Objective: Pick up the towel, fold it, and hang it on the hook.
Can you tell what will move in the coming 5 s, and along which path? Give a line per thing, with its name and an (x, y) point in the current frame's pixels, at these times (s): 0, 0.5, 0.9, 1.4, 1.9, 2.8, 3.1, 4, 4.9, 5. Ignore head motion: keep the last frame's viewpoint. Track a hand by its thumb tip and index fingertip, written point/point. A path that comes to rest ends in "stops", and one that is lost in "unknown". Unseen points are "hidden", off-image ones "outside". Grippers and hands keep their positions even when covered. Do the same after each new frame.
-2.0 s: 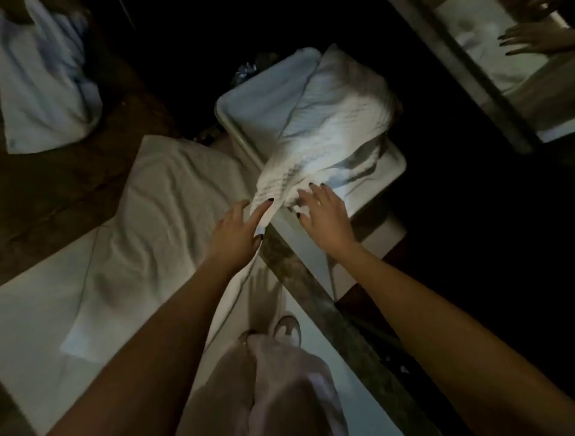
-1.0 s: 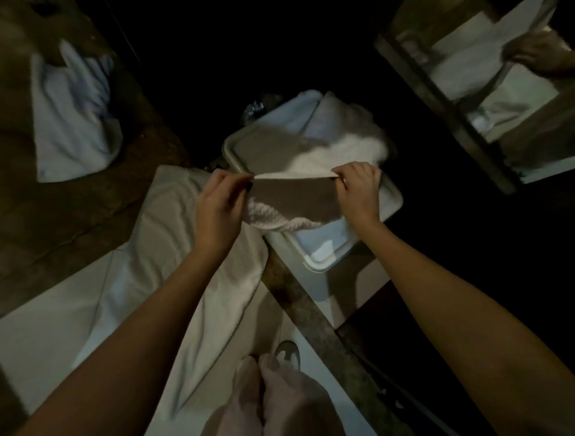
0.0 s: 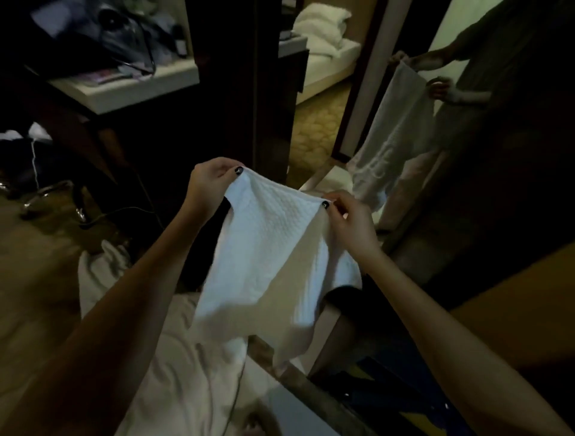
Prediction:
white textured towel: (274, 261) outside outside outside outside outside outside outside outside outside
left hand: (238, 169)/(244, 167) (400, 316)/(415, 306) outside outside outside outside unknown
right hand: (328, 201)/(320, 198) (463, 325)/(482, 338) outside outside outside unknown

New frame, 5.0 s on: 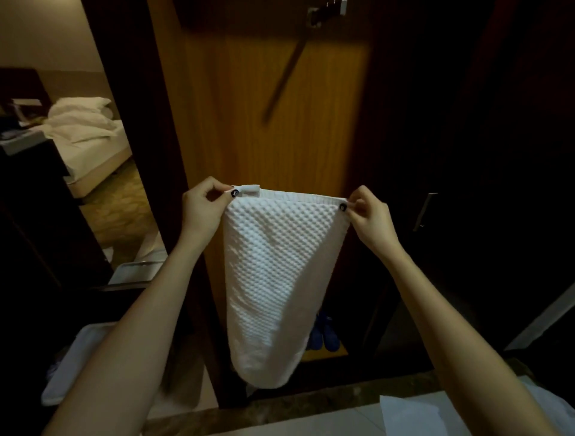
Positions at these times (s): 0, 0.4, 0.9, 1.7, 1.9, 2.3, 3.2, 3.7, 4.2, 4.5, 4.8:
white textured towel: (279, 279) (307, 279) (294, 288) (291, 292) (297, 286) (289, 273) (304, 232) (306, 226) (328, 239) (324, 242) (323, 243)
left hand: (232, 190)/(233, 192) (254, 206)/(250, 203) (295, 199)/(291, 194) (291, 202)/(283, 185) (287, 200)/(273, 191) (270, 181)/(276, 175) (296, 192)/(300, 162) (293, 153)/(290, 120) (301, 193)/(302, 168) (321, 225)/(306, 176) (306, 208)/(316, 191)
right hand: (346, 207)/(352, 208) (350, 201)/(346, 184) (323, 216)/(320, 208) (298, 190)/(308, 187) (323, 199)/(335, 186) (311, 193)/(326, 186) (326, 97)/(349, 53) (320, 219)/(333, 172) (338, 184)/(329, 167) (338, 190)/(338, 155) (335, 194)/(349, 154)

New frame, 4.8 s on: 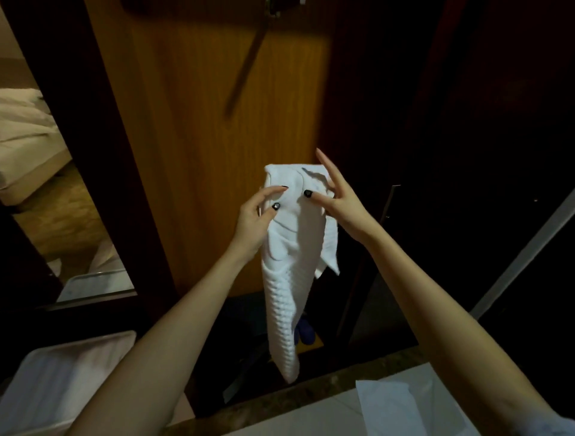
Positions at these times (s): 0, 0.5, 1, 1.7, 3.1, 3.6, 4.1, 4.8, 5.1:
white textured towel: (295, 243) (302, 253) (310, 243) (311, 241) (309, 243) (298, 248) (308, 236) (294, 198) (296, 195)
left hand: (275, 207)/(284, 189) (295, 213)/(288, 174) (298, 261)/(289, 220) (312, 239)/(297, 196) (291, 212)/(266, 181) (284, 214)/(263, 173) (303, 191)/(299, 160) (267, 164)/(254, 139) (264, 159)/(251, 142)
right hand: (304, 191)/(317, 150) (318, 200)/(307, 187) (321, 195)/(333, 161) (326, 192)/(330, 168) (329, 194)/(319, 163) (314, 195)/(309, 160) (323, 226)/(337, 178) (370, 254)/(385, 182) (382, 216)/(379, 185)

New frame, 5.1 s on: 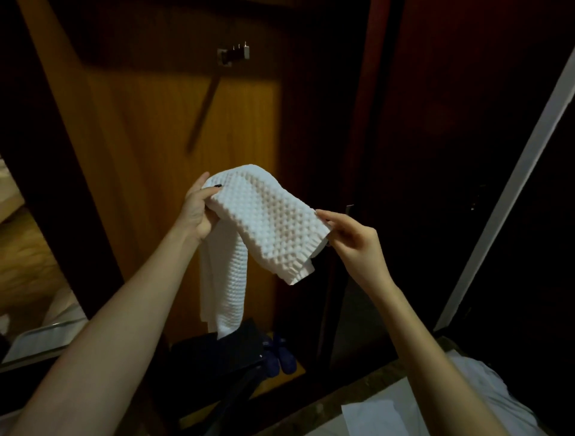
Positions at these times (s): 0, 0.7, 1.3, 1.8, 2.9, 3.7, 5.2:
white textured towel: (252, 220) (247, 201) (249, 203) (258, 206) (243, 197) (254, 204) (287, 213)
left hand: (221, 191)/(209, 176) (223, 174)/(209, 154) (222, 179)/(213, 162) (225, 180)/(215, 168) (212, 175)/(206, 158) (218, 198)/(201, 172) (252, 200)/(222, 181)
right hand: (326, 233)/(318, 206) (318, 238)/(335, 192) (326, 214)/(320, 201) (323, 218)/(322, 192) (325, 207)/(318, 193) (356, 206)/(337, 187) (381, 201)/(367, 203)

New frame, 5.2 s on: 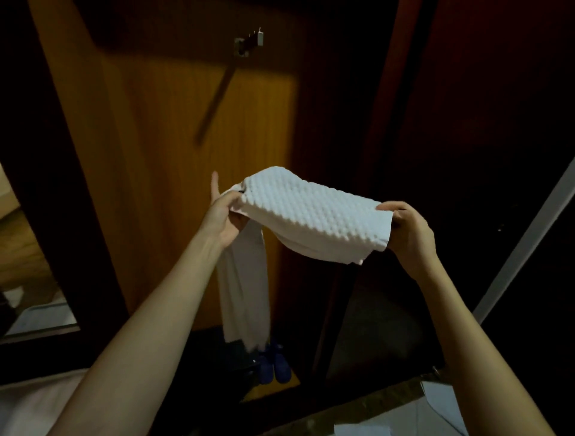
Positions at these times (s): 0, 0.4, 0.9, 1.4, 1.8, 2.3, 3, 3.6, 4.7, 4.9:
white textured towel: (283, 216) (309, 226) (306, 245) (276, 227) (303, 225) (297, 207) (271, 177) (262, 137) outside outside
left hand: (246, 197)/(218, 174) (306, 190)/(308, 169) (299, 209)/(308, 175) (252, 211)/(263, 196) (305, 232)/(287, 200) (286, 225)/(299, 206) (261, 163)/(269, 156) (238, 155)/(254, 135) outside outside
right hand: (392, 212)/(374, 212) (350, 184)/(339, 176) (326, 184)/(316, 191) (310, 196)/(308, 186) (299, 183)/(291, 174) (316, 173)/(308, 163) (307, 184)/(297, 165) (323, 151)/(308, 130) outside (300, 4)/outside

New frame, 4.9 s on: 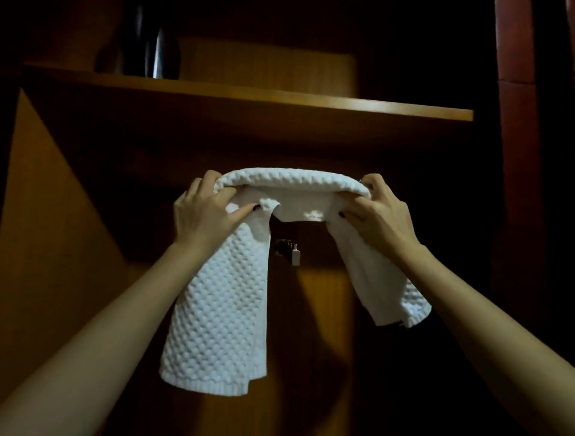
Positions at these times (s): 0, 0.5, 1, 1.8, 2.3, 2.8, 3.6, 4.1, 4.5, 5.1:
white textured towel: (283, 193) (280, 199) (282, 222) (272, 318) (272, 302) (281, 306) (257, 274) (246, 264) (247, 270) (281, 305)
left hand: (250, 205)/(230, 199) (227, 221)/(228, 199) (228, 233)/(235, 215) (257, 287)/(265, 269) (262, 314)/(263, 282) (262, 339)/(275, 316) (223, 287)/(239, 265) (214, 264)/(234, 245) (219, 275)/(238, 255) (269, 343)/(273, 314)
right hand: (349, 214)/(350, 204) (348, 204)/(337, 186) (342, 231)/(337, 218) (320, 302)/(310, 276) (323, 317)/(307, 287) (306, 346)/(296, 324) (250, 284)/(269, 257) (258, 261)/(275, 240) (257, 263)/(273, 239) (302, 334)/(299, 310)

